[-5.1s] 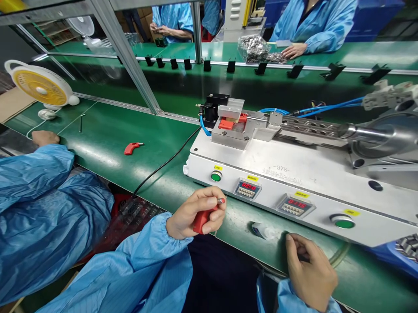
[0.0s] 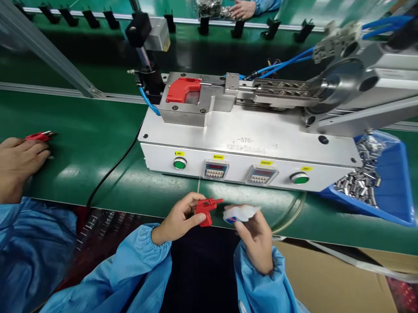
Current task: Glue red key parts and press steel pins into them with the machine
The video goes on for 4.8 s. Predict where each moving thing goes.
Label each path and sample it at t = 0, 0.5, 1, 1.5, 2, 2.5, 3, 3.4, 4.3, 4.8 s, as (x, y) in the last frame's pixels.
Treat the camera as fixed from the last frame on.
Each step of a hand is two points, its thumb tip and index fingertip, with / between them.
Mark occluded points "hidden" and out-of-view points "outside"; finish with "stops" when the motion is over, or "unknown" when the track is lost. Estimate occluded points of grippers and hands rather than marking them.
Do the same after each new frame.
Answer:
red plastic key part: (206, 210) (202, 216) (201, 217) (200, 217) (200, 218) (200, 218) (199, 218) (200, 218) (199, 218) (196, 221)
white glue bottle: (239, 214) (258, 215) (253, 212) (251, 214) (251, 214) (250, 214) (250, 214) (249, 214) (252, 214) (257, 221)
left hand: (207, 214)/(206, 201) (206, 210)/(198, 212) (205, 210)/(195, 213) stops
right hand: (237, 217)/(235, 208) (259, 209)/(254, 207) (253, 204)/(245, 205) (246, 208)/(245, 204) (248, 209)/(246, 204) (247, 209)/(245, 205) (247, 209)/(245, 204) (247, 209)/(244, 204) (252, 210)/(249, 205) (246, 217)/(246, 208)

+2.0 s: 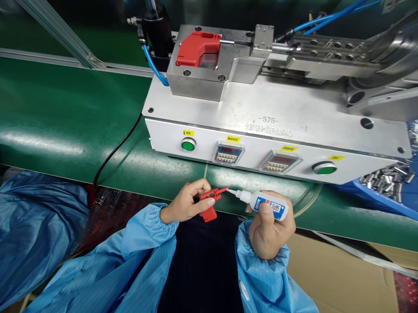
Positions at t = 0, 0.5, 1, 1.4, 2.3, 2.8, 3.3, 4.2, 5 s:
red plastic key part: (209, 204) (209, 204) (209, 204) (209, 204) (209, 204) (204, 206) (206, 203) (212, 200) (207, 196)
white glue bottle: (266, 204) (266, 204) (265, 204) (264, 204) (269, 205) (271, 212) (272, 205) stops
left hand: (215, 198)/(204, 199) (215, 199)/(204, 200) (215, 199)/(203, 200) (215, 198)/(204, 199) (216, 198)/(204, 199) (210, 197)/(202, 200) (212, 197)/(207, 198) (217, 192)/(211, 195) (213, 190)/(208, 190)
right hand: (263, 199)/(261, 193) (262, 199)/(259, 194) (262, 199)/(260, 194) (262, 199)/(259, 194) (269, 200)/(264, 195) (258, 207)/(258, 198) (412, 212)/(390, 202) unknown

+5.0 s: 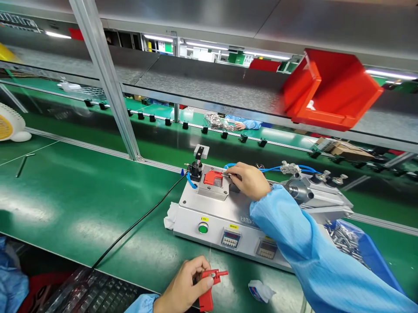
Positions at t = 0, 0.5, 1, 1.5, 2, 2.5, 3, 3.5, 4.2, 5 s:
red plastic key part: (212, 177) (212, 177) (212, 177) (212, 177) (212, 176) (212, 175) (235, 185) (258, 218) stops
red plastic key part: (207, 288) (213, 268) (213, 271) (213, 273) (213, 275) (212, 267) (203, 264) (202, 265) (217, 177) (206, 180)
left hand: (214, 277)/(206, 280) (214, 268)/(212, 264) (206, 250)/(207, 239) (196, 242)/(196, 235) (213, 278)/(209, 274) (213, 272)/(209, 269) (211, 272)/(207, 257) (207, 266)/(207, 257) (217, 179)/(214, 179) (202, 228)/(207, 230)
right hand: (231, 172)/(223, 173) (232, 172)/(226, 174) (230, 171)/(223, 173) (221, 171)/(215, 173) (221, 173)/(215, 173) (222, 173)/(218, 176) (245, 182)/(239, 184) (267, 214)/(263, 216) (314, 266)/(299, 256) (303, 257)/(297, 254)

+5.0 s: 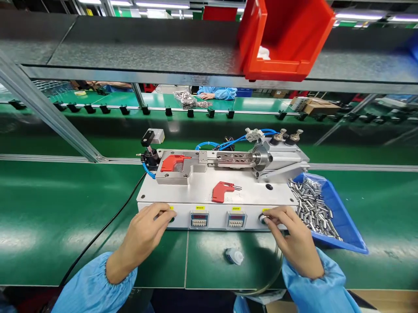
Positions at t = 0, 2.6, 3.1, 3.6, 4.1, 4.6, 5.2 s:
red plastic key part: hidden outside outside (186, 268) (190, 254) stops
white glue bottle: (234, 256) (234, 256) (234, 256) (234, 256) (219, 265) (223, 266) (225, 267)
right hand: (267, 215)/(262, 213) outside outside (228, 284)/(237, 259) (213, 262)/(213, 256) (215, 263)/(214, 259) (216, 264)/(217, 257)

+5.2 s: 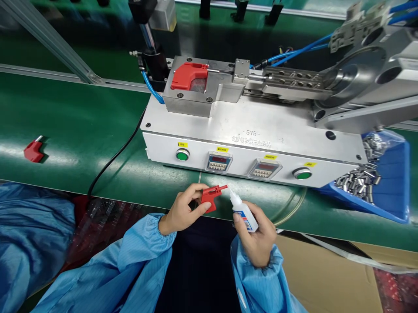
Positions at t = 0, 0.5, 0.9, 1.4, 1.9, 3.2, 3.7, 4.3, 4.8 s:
red plastic key part: (210, 197) (210, 199) (210, 199) (209, 199) (206, 205) stops
white glue bottle: (244, 214) (261, 214) (260, 213) (261, 213) (248, 208) (252, 212) stops
right hand: (235, 210)/(237, 204) (252, 208)/(250, 206) (252, 206)/(250, 206) (253, 207)/(252, 202) (242, 211)/(245, 204) unknown

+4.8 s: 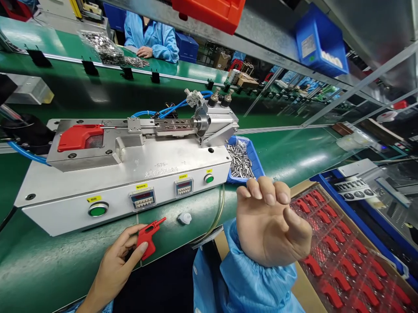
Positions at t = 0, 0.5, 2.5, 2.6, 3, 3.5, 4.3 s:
red plastic key part: (148, 238) (146, 239) hidden (145, 240) (147, 238) (150, 236) (153, 226)
steel pin: hidden hidden hidden hidden hidden (236, 158) (111, 114)
right hand: (285, 203)/(280, 205) (247, 207)/(271, 203) (224, 252)/(224, 254) (248, 194)/(240, 193) (229, 163)/(231, 164) (234, 157)/(234, 156) (119, 112)/(121, 118)

